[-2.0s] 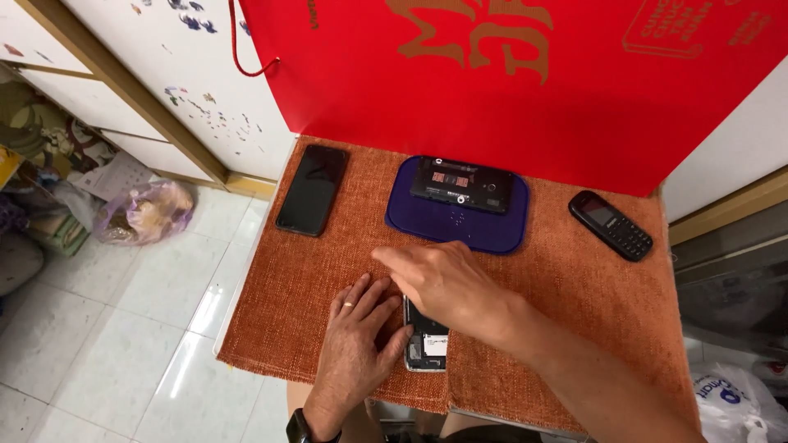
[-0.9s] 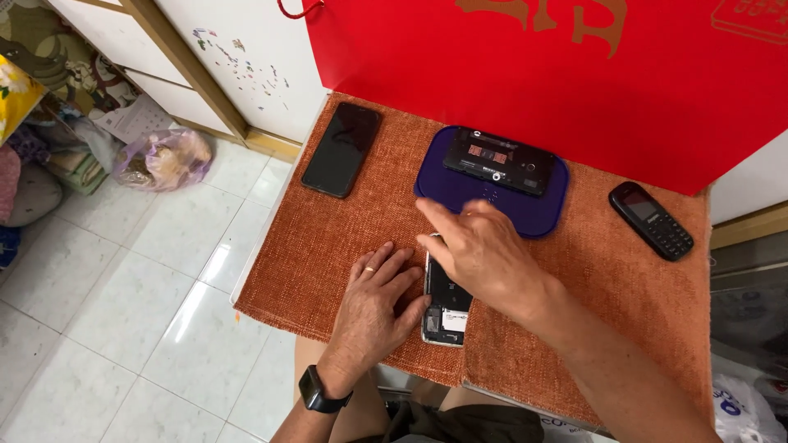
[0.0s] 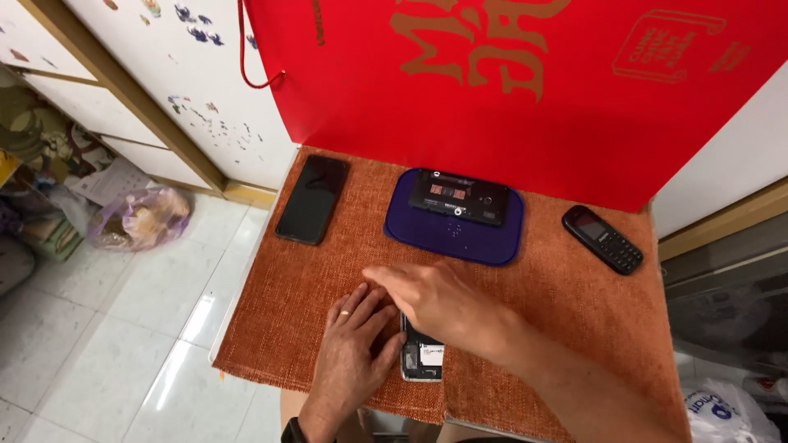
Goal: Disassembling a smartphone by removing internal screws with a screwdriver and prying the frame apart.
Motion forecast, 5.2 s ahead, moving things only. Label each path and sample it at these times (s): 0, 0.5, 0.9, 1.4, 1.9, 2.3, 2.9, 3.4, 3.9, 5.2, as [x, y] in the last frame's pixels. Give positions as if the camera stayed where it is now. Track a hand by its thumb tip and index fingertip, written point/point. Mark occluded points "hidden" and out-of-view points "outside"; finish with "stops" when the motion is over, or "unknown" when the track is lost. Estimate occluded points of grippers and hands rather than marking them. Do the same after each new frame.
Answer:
left hand: [403, 335]/[396, 307] [400, 332]/[393, 307] [401, 333]/[395, 309] [400, 334]/[394, 311] [402, 333]/[399, 311] [401, 332]/[396, 307] [399, 333]/[397, 318] [402, 336]/[395, 311] [402, 334]/[395, 310] outside
right hand: [389, 291]/[364, 270] [397, 287]/[370, 258] [394, 288]/[370, 268] [391, 275]/[383, 256] [396, 295]/[355, 273] [393, 300]/[357, 283] [401, 302]/[356, 286] [394, 281]/[367, 259] [391, 285]/[375, 263] [401, 288]/[373, 262]

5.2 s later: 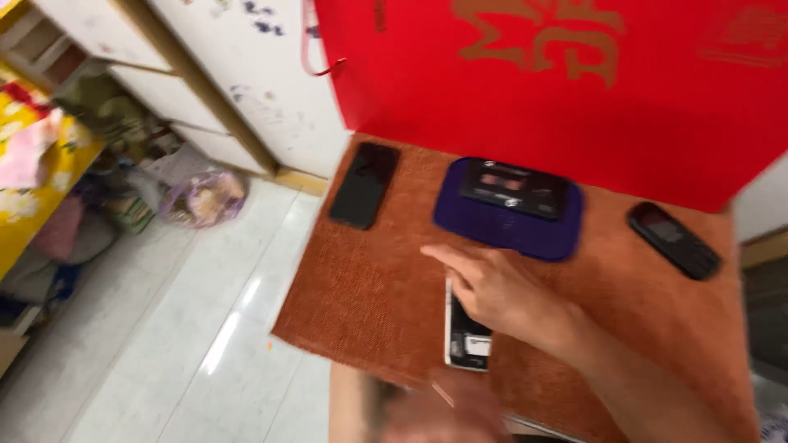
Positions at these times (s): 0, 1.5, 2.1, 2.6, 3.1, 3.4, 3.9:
opened white-edged smartphone with exposed internals: [469, 316] [469, 316] [469, 316] [462, 305] [434, 312] [441, 317] [451, 316]
left hand: [410, 424]/[424, 441] outside [413, 317]/[414, 301] [494, 363]/[472, 295] [447, 347]/[434, 288] [480, 354]/[431, 298] [474, 369]/[444, 332]
right hand: [450, 273]/[424, 246] [444, 271]/[418, 250] [449, 270]/[426, 247] [452, 270]/[419, 249] [417, 276]/[398, 257] [422, 264]/[405, 248] [424, 265]/[400, 244]

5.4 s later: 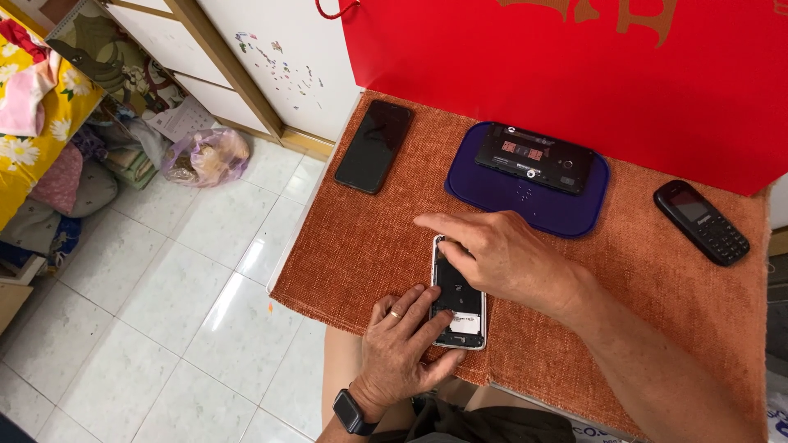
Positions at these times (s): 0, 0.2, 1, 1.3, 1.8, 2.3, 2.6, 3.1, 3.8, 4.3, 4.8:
left hand: [464, 347]/[449, 316] [464, 346]/[449, 317] [424, 284]/[411, 268] [423, 288]/[412, 267] [420, 289]/[410, 265] [419, 284]/[411, 267] [405, 270]/[400, 262] [398, 259]/[392, 250] [394, 262]/[394, 260] stops
right hand: [444, 243]/[415, 217] [442, 244]/[416, 219] [424, 241]/[404, 227] [422, 244]/[411, 232] [419, 241]/[417, 239] [436, 254]/[390, 231] [431, 244]/[401, 230] [436, 246]/[399, 217] [433, 250]/[404, 227] [432, 245]/[403, 220] [430, 258]/[384, 232]

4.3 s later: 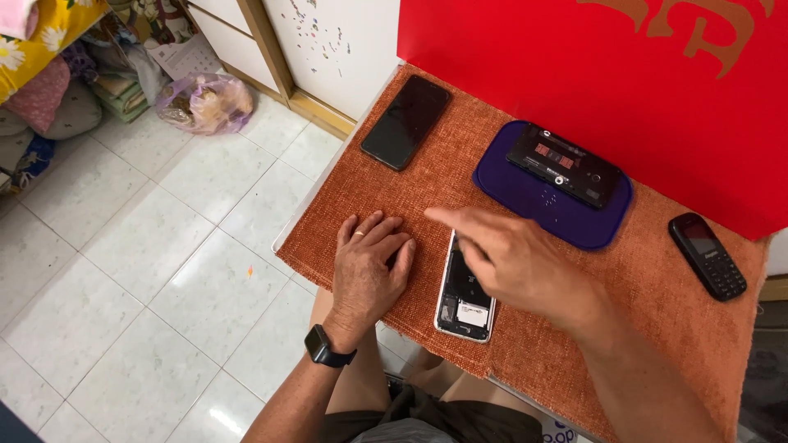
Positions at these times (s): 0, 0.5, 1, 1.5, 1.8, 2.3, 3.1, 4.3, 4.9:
right hand: [459, 229]/[436, 200] [457, 242]/[416, 207] [455, 233]/[437, 201] [456, 242]/[416, 213] [452, 246]/[415, 214] [456, 226]/[438, 191] [457, 240]/[421, 205] [458, 233]/[439, 199] [457, 232]/[433, 200]

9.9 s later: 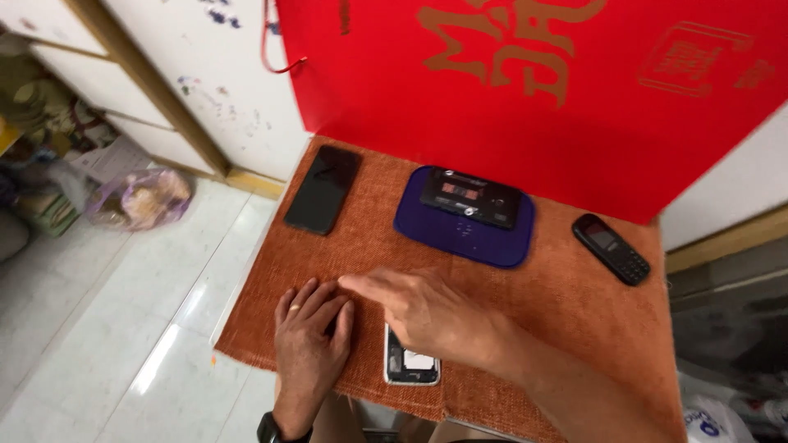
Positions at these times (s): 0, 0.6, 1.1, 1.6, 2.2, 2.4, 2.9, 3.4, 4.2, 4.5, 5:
right hand: [385, 295]/[343, 272] [370, 291]/[330, 269] [377, 288]/[340, 263] [376, 288]/[345, 259] [376, 299]/[336, 276] [381, 291]/[355, 268] [376, 286]/[355, 257] [378, 293]/[344, 272] stops

